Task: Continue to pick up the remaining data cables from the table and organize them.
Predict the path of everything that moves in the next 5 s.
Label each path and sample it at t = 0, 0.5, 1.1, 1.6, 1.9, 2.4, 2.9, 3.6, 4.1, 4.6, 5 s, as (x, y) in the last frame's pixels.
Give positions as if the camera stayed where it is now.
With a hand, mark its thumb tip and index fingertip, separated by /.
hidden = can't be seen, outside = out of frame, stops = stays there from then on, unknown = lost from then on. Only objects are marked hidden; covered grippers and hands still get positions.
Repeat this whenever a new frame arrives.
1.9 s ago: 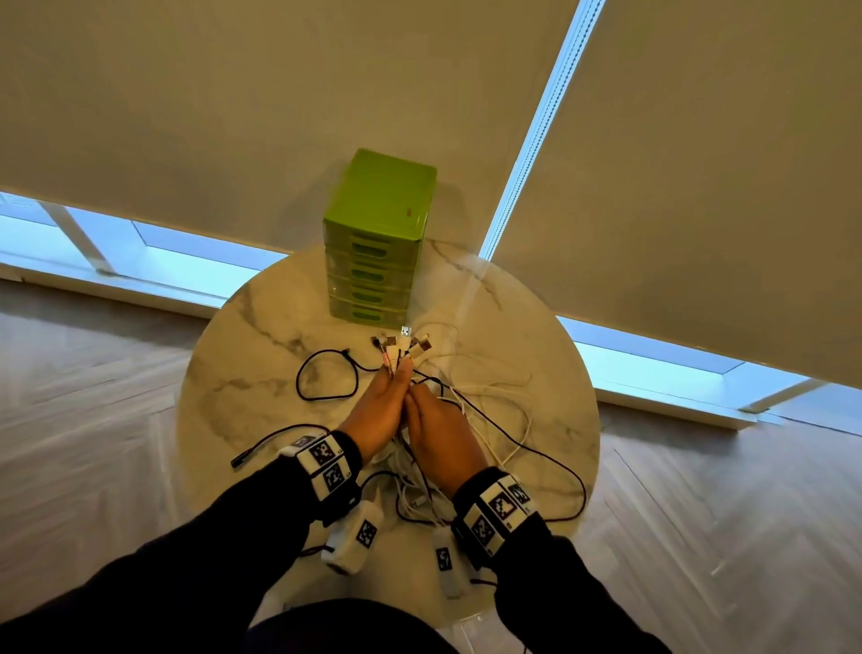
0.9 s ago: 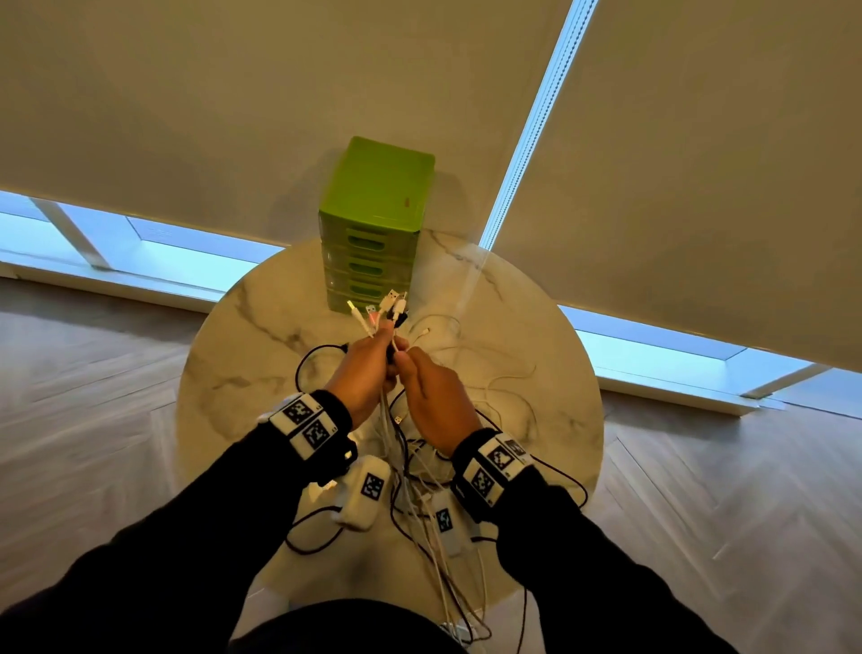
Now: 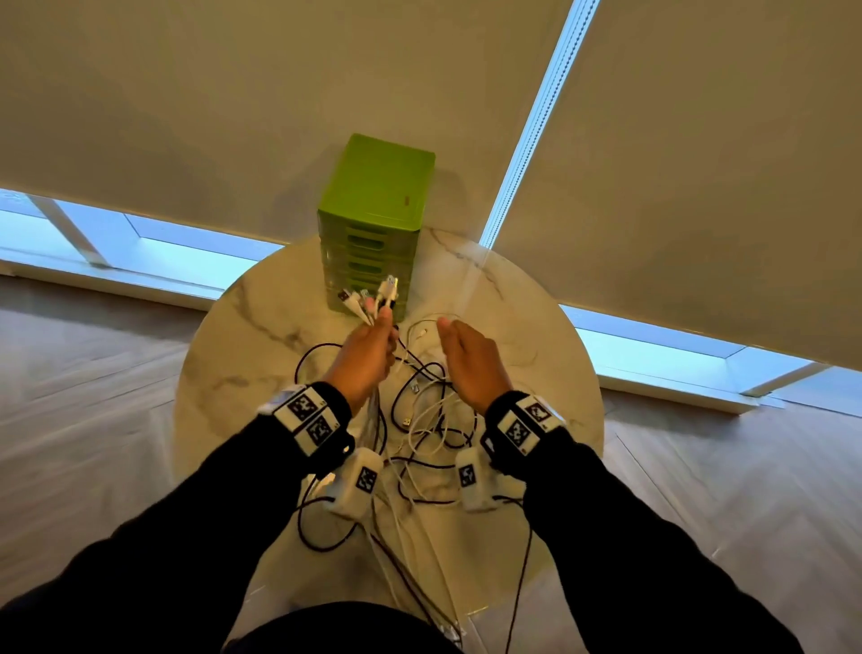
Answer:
bundle of data cables: (376, 391) (361, 376) (405, 385) (570, 487) (613, 546) (615, 544) (594, 510) (556, 452) (535, 455) (562, 489) (533, 460)
white data cable: (434, 321) (420, 375) (505, 338) (630, 526) (633, 612) (624, 547) (645, 538) (578, 510) (616, 518) hidden hidden
left hand: (383, 305)/(393, 337) (346, 282)/(349, 296) (392, 284)/(405, 293) (605, 406)/(607, 432) (661, 463)/(654, 491) (672, 468)/(654, 488) (654, 442)/(649, 464) (584, 382)/(595, 407) (557, 375)/(576, 400) (599, 400)/(613, 427) (559, 378)/(540, 385)
right hand: (443, 319)/(446, 354) (436, 395)/(445, 417) (524, 377)/(511, 367) (633, 540)/(686, 521) (621, 623)/(662, 564) (617, 540)/(624, 545) (651, 500)/(643, 500) (562, 480)/(554, 467) (621, 442)/(613, 449) (540, 552)/(560, 453) (534, 552)/(567, 569)

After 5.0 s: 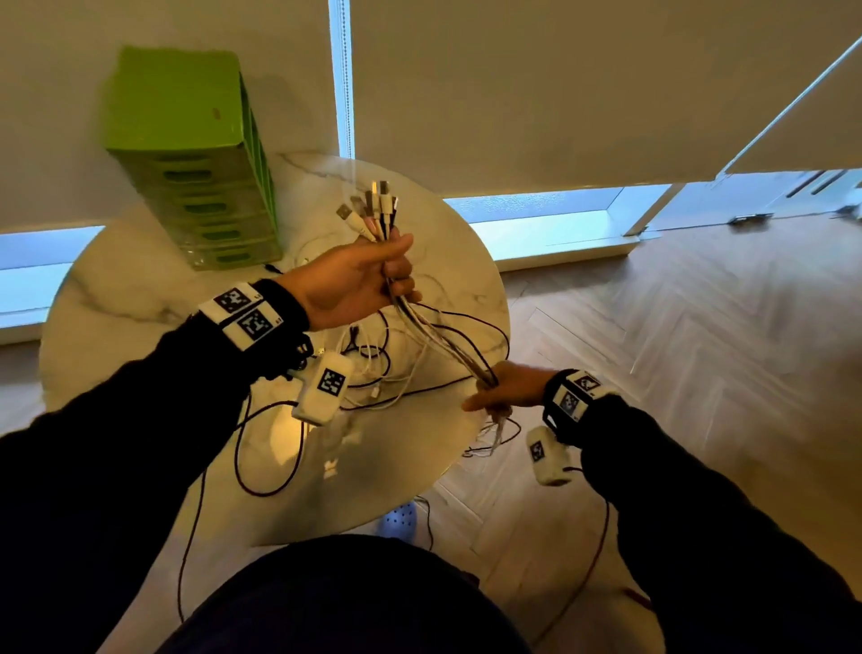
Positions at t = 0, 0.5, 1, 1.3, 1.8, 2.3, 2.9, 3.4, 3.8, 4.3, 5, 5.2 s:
bundle of data cables: (424, 328) (325, 307) (279, 353) (274, 364) (284, 360) (306, 352) (308, 362) (255, 347) (238, 357) (266, 345) (282, 354) (304, 337)
white data cable: (411, 371) (411, 371) (328, 325) (327, 326) (323, 286) (340, 303) (280, 308) (282, 354) (278, 288) (233, 315) (301, 263) (315, 273)
left hand: (411, 237)/(396, 249) (269, 187)/(273, 199) (242, 258)/(237, 280) (243, 275)/(242, 292) (253, 293)/(237, 297) (273, 271)/(258, 289) (257, 273)/(279, 293) (158, 249)/(202, 275) (185, 247)/(211, 276) (170, 245)/(210, 264) (268, 248)/(293, 269) (304, 232)/(317, 252)
right hand: (459, 409)/(488, 410) (388, 428)/(382, 374) (338, 336)/(354, 346) (331, 312)/(319, 302) (315, 243)/(326, 250) (358, 306)/(368, 314) (297, 314)/(292, 312) (332, 355)/(355, 395) (333, 289)/(351, 318) (283, 323)/(312, 356) (332, 265)/(346, 289) (322, 280)/(340, 303)

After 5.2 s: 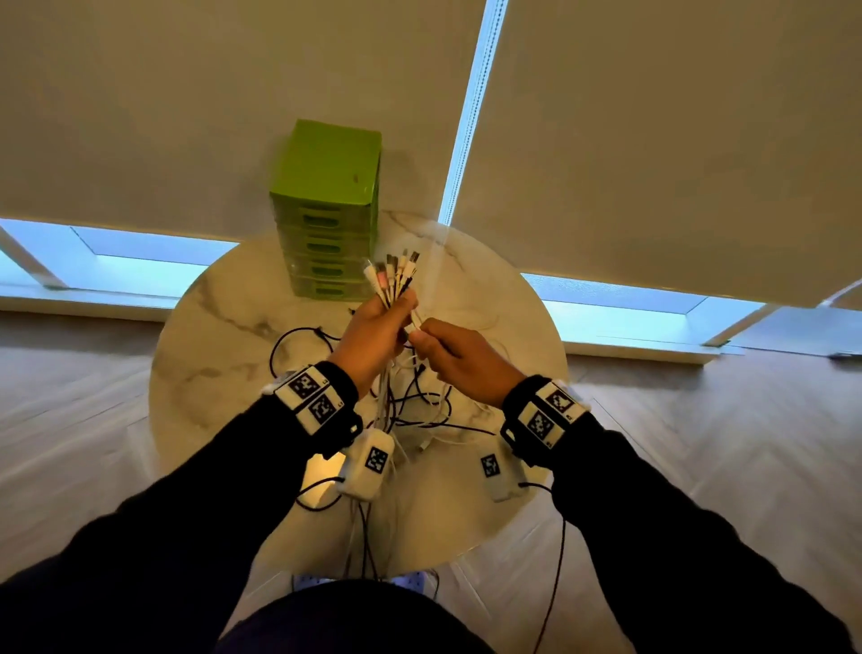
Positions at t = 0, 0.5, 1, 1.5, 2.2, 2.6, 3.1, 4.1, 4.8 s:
bundle of data cables: (385, 380) (344, 361) (468, 412) (528, 426) (528, 420) (506, 413) (513, 401) (379, 376) (347, 374)
white data cable: (420, 330) (440, 371) (517, 421) (598, 474) (555, 478) (575, 422) hidden hidden hidden
thin white cable: hidden hidden hidden hidden hidden hidden hidden (462, 383) (393, 365)
left hand: (409, 289)/(416, 308) (337, 248)/(346, 251) (496, 328)/(497, 335) (562, 345)/(566, 365) (547, 343)/(549, 368) (518, 325)/(524, 348) (550, 317)/(544, 343) (364, 281)/(362, 290) (337, 300)/(327, 311)
right hand: (415, 333)/(424, 357) (481, 440)/(493, 463) (512, 450)/(522, 430) (635, 536)/(628, 548) (542, 436)/(533, 437) (594, 446)/(587, 466) (478, 440)/(486, 457) (409, 480)/(428, 460) (377, 343)/(373, 339)

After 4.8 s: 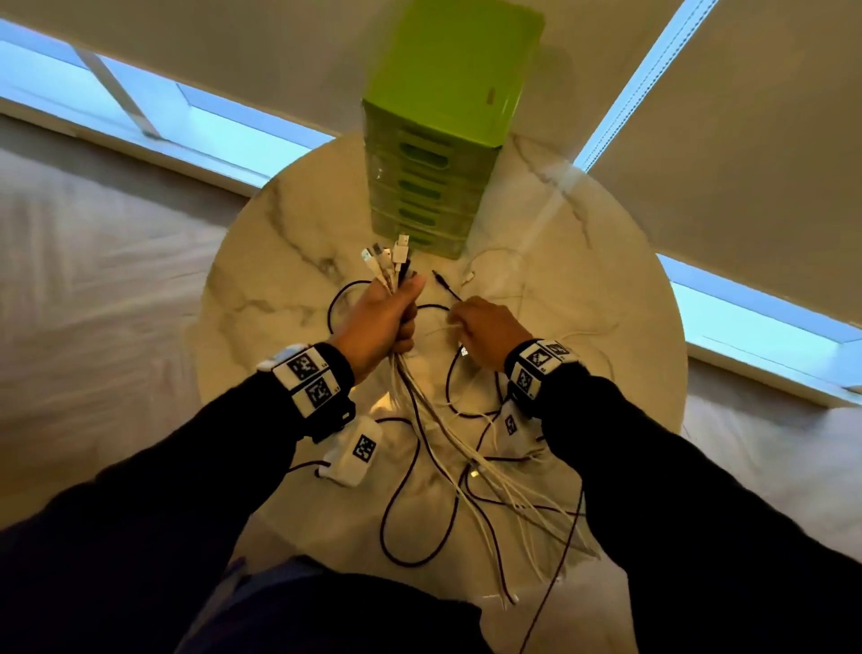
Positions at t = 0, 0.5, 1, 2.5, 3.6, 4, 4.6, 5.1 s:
bundle of data cables: (408, 380) (404, 382) (406, 390) (410, 446) (391, 398) (399, 372) (373, 389) (390, 390)
thin white cable: (465, 351) (461, 332) (476, 289) (428, 358) (430, 274) (415, 325) (443, 314) (433, 317)
black data cable: (455, 371) (455, 371) (472, 355) (541, 490) stops
left hand: (419, 277)/(403, 293) (415, 285)/(404, 298) (412, 296)/(397, 310) (421, 326)/(423, 370) (390, 256)/(409, 310) (363, 236)/(388, 268) (374, 249)/(389, 275) (405, 265)/(409, 292)
right hand: (453, 326)/(450, 318) (474, 337)/(465, 334) (480, 291)/(480, 288) (420, 367)/(419, 373) (441, 284)/(440, 317) (432, 344)/(436, 376) (486, 307)/(485, 335) (437, 341)/(442, 368)

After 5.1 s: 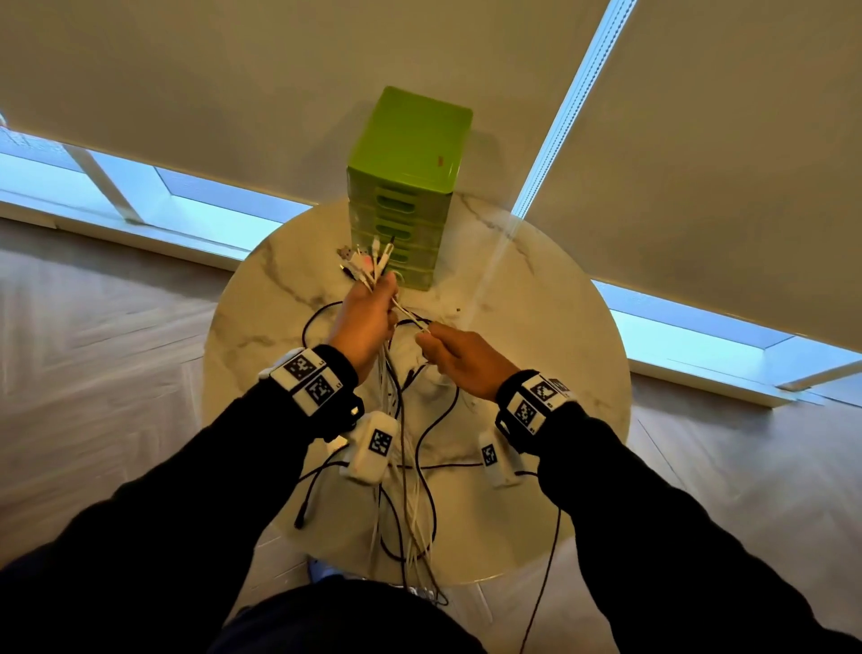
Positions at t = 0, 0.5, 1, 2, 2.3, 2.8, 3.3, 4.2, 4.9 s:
bundle of data cables: (387, 375) (346, 366) (451, 394) (589, 456) (586, 465) (548, 443) (649, 481) (760, 541) (805, 546)
thin white cable: (415, 320) (416, 326) (518, 347) (647, 536) (594, 507) (662, 543) hidden hidden hidden
left hand: (391, 276)/(396, 294) (322, 258)/(328, 275) (465, 282)/(463, 304) (636, 358)/(639, 384) (632, 376)/(632, 401) (574, 348)/(577, 372) (727, 438)/(704, 467) (854, 527)/(816, 523) (745, 485)/(726, 478)
right hand: (420, 334)/(426, 357) (456, 355)/(460, 373) (475, 384)/(472, 366) (646, 566)/(641, 540) (591, 469)/(593, 444) (692, 464)/(677, 471) (593, 491)/(606, 434) (733, 521)/(720, 554) (857, 532)/(838, 589)

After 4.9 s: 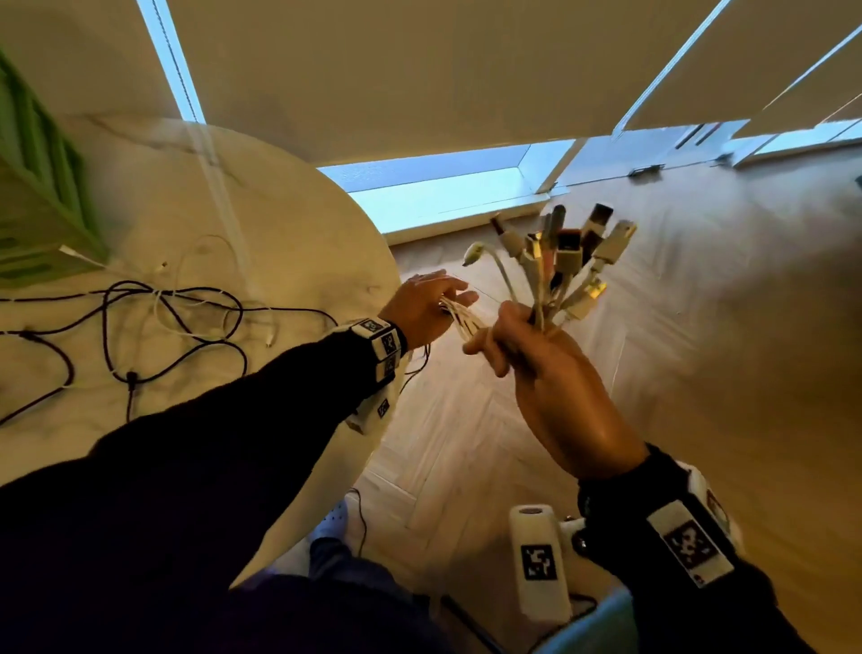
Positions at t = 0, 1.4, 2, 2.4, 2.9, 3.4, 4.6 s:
bundle of data cables: (505, 330) (472, 331) (416, 353) (337, 329) (173, 351) (30, 396) (47, 385)
thin white cable: (189, 290) (189, 290) (189, 290) (189, 290) (189, 290) (119, 295) (89, 280)
left hand: (471, 301)/(466, 301) (475, 300)/(480, 314) (442, 255)/(419, 286) (323, 220)/(311, 236) (43, 224)/(62, 268) outside (4, 275)/(18, 266)
right hand: (503, 306)/(496, 366) (457, 303)/(455, 329) (416, 422)/(433, 441) (385, 409)/(386, 395) (239, 393)/(243, 363) (108, 292)/(131, 302) (38, 245)/(47, 250)

